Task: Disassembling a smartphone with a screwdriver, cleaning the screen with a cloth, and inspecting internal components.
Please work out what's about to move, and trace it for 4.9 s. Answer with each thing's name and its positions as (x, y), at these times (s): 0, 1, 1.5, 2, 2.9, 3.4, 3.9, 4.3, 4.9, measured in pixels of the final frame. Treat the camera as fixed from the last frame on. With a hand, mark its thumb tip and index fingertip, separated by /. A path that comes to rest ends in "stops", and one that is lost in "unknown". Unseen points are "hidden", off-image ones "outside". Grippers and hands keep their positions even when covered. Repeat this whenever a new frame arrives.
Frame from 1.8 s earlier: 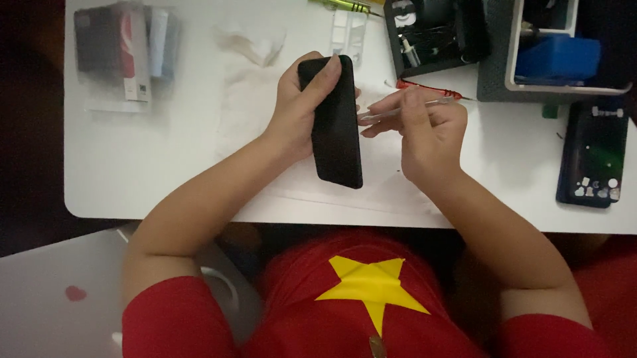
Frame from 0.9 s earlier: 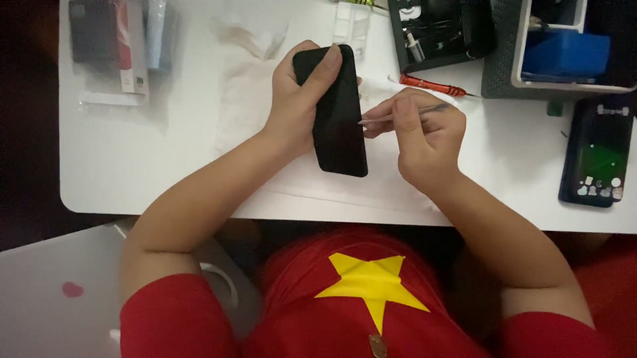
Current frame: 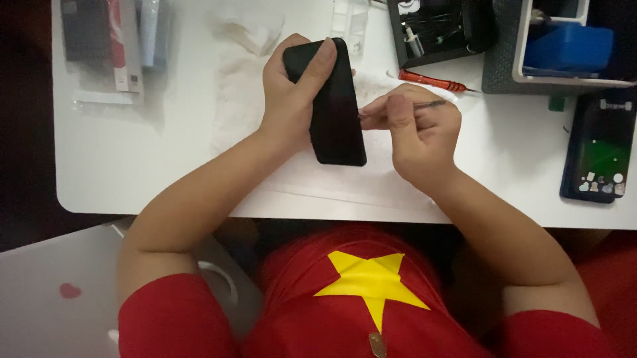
black smartphone: (331, 101) (317, 77) (316, 79) (311, 79) (330, 44) (343, 39) (345, 50) (335, 91) (332, 95)
thin metal pry tool: (406, 108) (406, 78) (385, 111) (364, 143) (420, 51) (428, 48) (420, 64) (406, 85) (401, 88)
left hand: (330, 45)/(314, 71) (316, 23)/(291, 48) (291, 9)/(305, 41) (277, 11)/(298, 35) (310, 23)/(294, 4) (326, 20)/outside (367, 78)/outside (365, 112)/(370, 55) (357, 106)/(372, 62)
right hand: (392, 94)/(364, 114) (403, 63)/(377, 74) (358, 112)/(345, 103) (351, 136)/(338, 114) (404, 65)/(389, 50) (411, 51)/(400, 42) (410, 62)/(399, 54) (390, 71)/(386, 87) (385, 97)/(368, 88)

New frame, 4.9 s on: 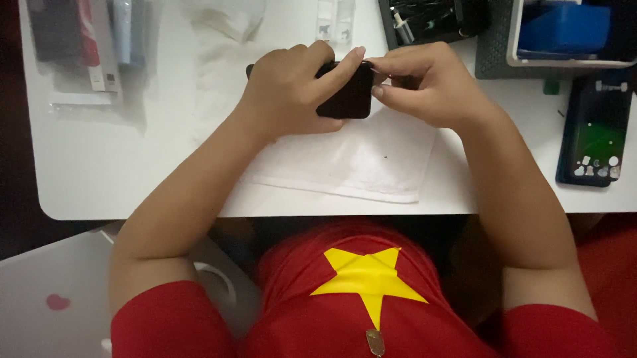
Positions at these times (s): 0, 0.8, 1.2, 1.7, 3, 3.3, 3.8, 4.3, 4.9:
black smartphone: (318, 89) (317, 92) (319, 90) (317, 86) (318, 91) (317, 92) (320, 95) (326, 92) (309, 74)
thin metal pry tool: (389, 80) (387, 96) (382, 92) hidden hidden hidden hidden hidden hidden
left hand: (345, 99)/(359, 53) (349, 102)/(356, 56) (351, 107)/(356, 51) (352, 113)/(355, 52) (344, 125)/(357, 50) (351, 119)/(361, 55) (352, 111)/(362, 56) (356, 112)/(357, 48) (323, 18)/(317, 32)
right hand: (374, 89)/(356, 80) (371, 105)/(364, 103) (379, 113)/(373, 100) (383, 63)/(372, 86) (377, 87)/(368, 89) (378, 84)/(370, 88) (380, 77)/(375, 84) (389, 61)/(383, 64) (370, 110)/(360, 101)

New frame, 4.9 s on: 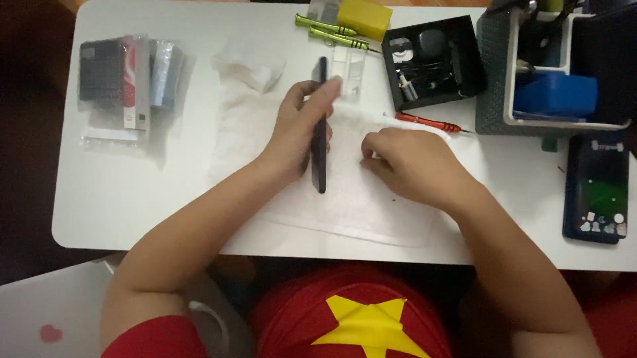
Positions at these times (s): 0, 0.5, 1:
left hand: (336, 81)/(329, 90) (321, 75)/(308, 68) (329, 80)/(312, 67)
right hand: (376, 159)/(366, 151) (435, 88)/(425, 91) outside

